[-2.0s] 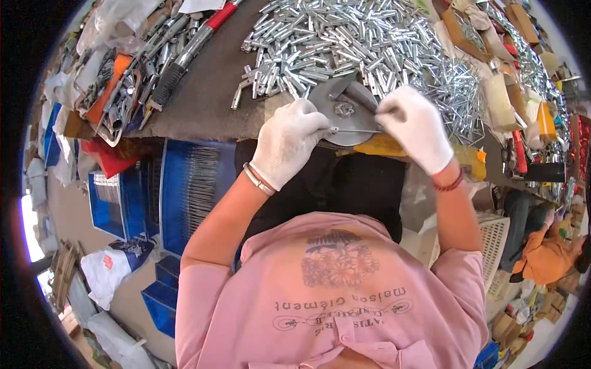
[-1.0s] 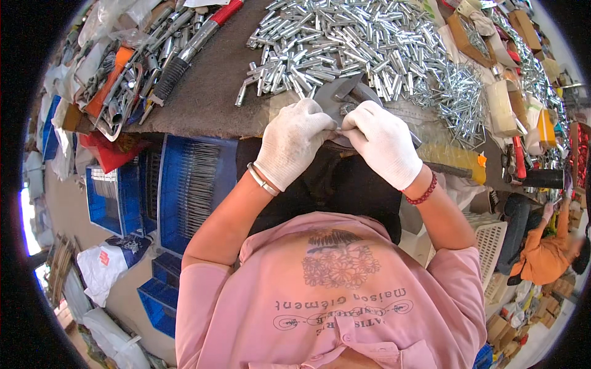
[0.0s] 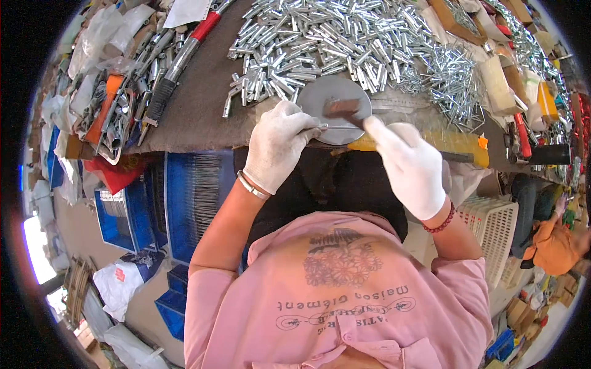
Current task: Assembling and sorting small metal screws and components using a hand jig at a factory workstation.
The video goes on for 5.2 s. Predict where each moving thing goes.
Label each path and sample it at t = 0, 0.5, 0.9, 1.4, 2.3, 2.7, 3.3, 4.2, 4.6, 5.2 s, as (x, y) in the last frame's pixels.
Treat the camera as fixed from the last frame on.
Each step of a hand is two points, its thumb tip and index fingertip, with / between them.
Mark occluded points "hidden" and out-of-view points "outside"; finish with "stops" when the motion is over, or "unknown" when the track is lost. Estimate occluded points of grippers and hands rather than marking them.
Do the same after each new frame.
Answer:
dark metal hammer: (360, 121) (353, 127) (358, 108) (365, 110) stops
silver socket with hinged rod: (329, 127) (324, 126) (326, 133) (320, 151) hidden hidden hidden hidden hidden hidden
short silver socket: hidden hidden hidden hidden hidden hidden hidden (271, 106) (318, 126) (317, 126)
left hand: (316, 133)/(315, 128) (317, 133)/(315, 128) (314, 137)/(314, 129) (308, 151)/(299, 122) (205, 219)/(197, 220) (191, 207)/(186, 212) (284, 110)/(284, 95) (276, 110)/(277, 88) (313, 131)/(313, 124) (312, 133)/(310, 126)
right hand: (384, 147)/(365, 122) (378, 150)/(359, 127) (359, 145)/(363, 134) (332, 185)/(327, 177) (336, 169)/(327, 149) (339, 176)/(329, 159) (331, 189)/(321, 176) (434, 112)/(435, 110) (364, 133)/(362, 128) (369, 133)/(363, 130)

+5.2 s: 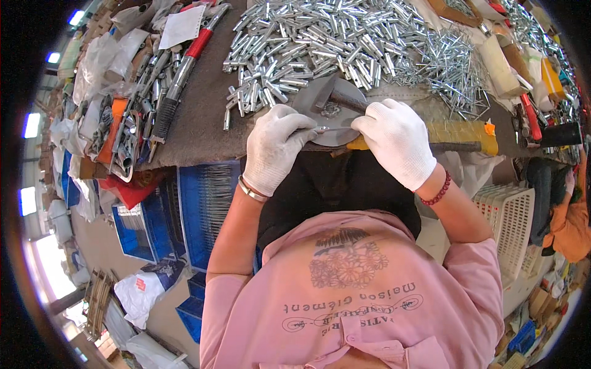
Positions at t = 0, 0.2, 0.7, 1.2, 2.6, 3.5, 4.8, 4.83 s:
dark metal hammer: (356, 105) (356, 105) (356, 105) (356, 105) (356, 105) (347, 129) (365, 105) (365, 105)
short silver socket: (316, 129) (319, 129) (318, 132) (318, 133) (317, 131) (319, 133) (257, 151) (247, 158)
thin silver rod: (340, 128) (342, 128) (347, 128) (349, 128) (324, 132) hidden (283, 181) (274, 184)
left hand: (312, 137)/(309, 129) (313, 136)/(311, 129) (312, 136)/(313, 130) (313, 137)/(314, 133) (314, 138)/(314, 132) (316, 138)/(314, 131) (266, 167)/(247, 147) (258, 170)/(238, 152)
right hand: (368, 130)/(362, 128) (367, 129)/(360, 127) (416, 91)/(412, 87) (408, 89)/(405, 86) (335, 126)/(334, 126) (378, 143)/(350, 125) (335, 184)/(319, 155) (336, 182)/(320, 154)

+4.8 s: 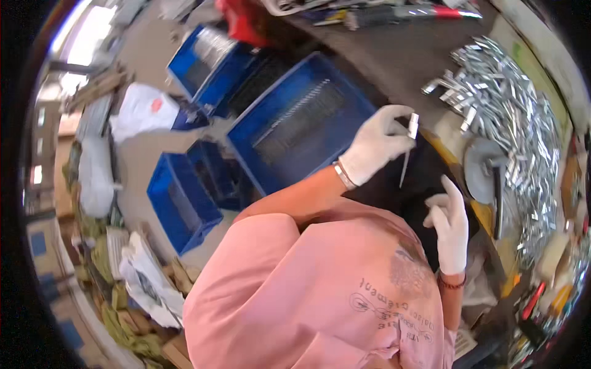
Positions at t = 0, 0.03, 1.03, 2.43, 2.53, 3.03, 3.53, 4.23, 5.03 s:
short silver socket: (413, 125) (396, 119) hidden hidden hidden hidden hidden hidden hidden
thin silver rod: (405, 166) (393, 158) hidden hidden hidden hidden hidden hidden hidden
short silver socket: hidden hidden hidden (465, 157) (467, 158) (458, 166) (455, 171) (465, 168) (464, 168)
thin silver rod: hidden hidden hidden (515, 207) (492, 194) (477, 188) stops
left hand: (410, 145)/(405, 113) (398, 137)/(390, 107) (287, 80)/(283, 74) (463, 160)/(469, 155) (464, 165)/(470, 158) (456, 172)/(463, 163) (450, 176)/(460, 169) (463, 173)/(469, 166) (464, 172)/(468, 167)
right hand: (436, 209)/(444, 180) (437, 209)/(444, 179) (429, 205)/(428, 186) (510, 208)/(517, 200) (488, 195)/(491, 192) (476, 193)/(481, 193) (473, 198)/(479, 195) (478, 198)/(482, 194) (475, 193)/(478, 193)

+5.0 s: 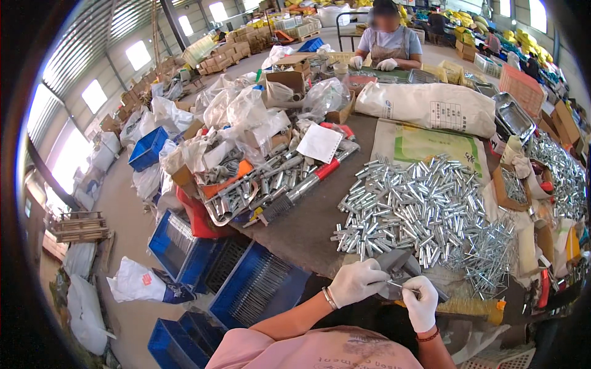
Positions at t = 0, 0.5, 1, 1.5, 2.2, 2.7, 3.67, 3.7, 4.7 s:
right hand: (404, 290)/(406, 289) (405, 290)/(406, 289) (410, 288)/(411, 286) (397, 289)/(396, 286) (397, 290)/(395, 287) (407, 287)/(407, 287) (403, 287)/(403, 287) (403, 286)/(403, 287) (441, 262)/(440, 261)

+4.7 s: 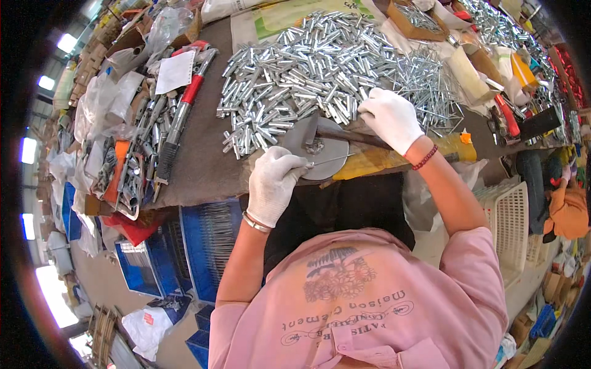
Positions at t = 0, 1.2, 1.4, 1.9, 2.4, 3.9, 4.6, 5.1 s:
dark metal hammer: (351, 136) (351, 136) (351, 136) (351, 136) (341, 149) (346, 131) stops
short silver socket: (307, 165) (310, 164) (309, 163) (309, 165) (309, 164) (235, 207) hidden hidden
thin silver rod: (332, 160) (324, 161) (324, 159) (324, 163) (330, 160) (263, 223) hidden hidden
left hand: (305, 170)/(303, 165) (306, 168)/(305, 164) (307, 168)/(305, 164) (305, 170)/(303, 166) (304, 172)/(303, 165) (244, 217)/(230, 204) (222, 267)/(218, 270) (188, 237)/(186, 234)
right hand: (366, 113)/(365, 113) (323, 163)/(321, 159) (322, 159)/(322, 157) (332, 157)/(324, 145) (358, 168)/(337, 152) (354, 163)/(342, 137) (365, 139)/(357, 122) (353, 160)/(341, 149)

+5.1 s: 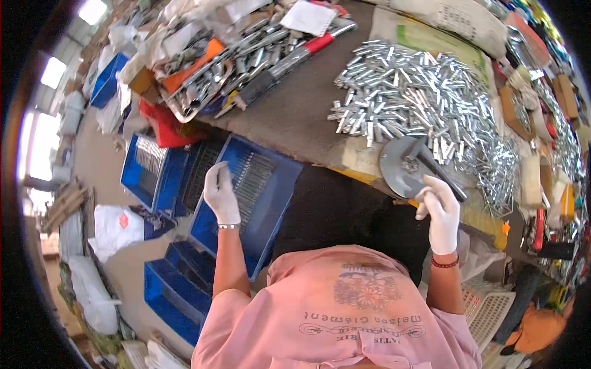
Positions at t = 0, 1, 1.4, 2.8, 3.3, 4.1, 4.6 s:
short silver socket: hidden (371, 163) (396, 174) (392, 167) (390, 165) (391, 167) (394, 170)
left hand: (224, 168)/(224, 165) (377, 168)/(378, 160) (396, 180)/(396, 173) (393, 172)/(393, 158) (391, 169)/(389, 161) (391, 176)/(393, 163) (394, 174)/(396, 164)
right hand: (428, 194)/(423, 179) (483, 184)/(482, 178) (476, 187)/(478, 184) (446, 192)/(446, 188) (422, 192)/(422, 187) (512, 156)/(532, 137) (508, 53)/(516, 42)

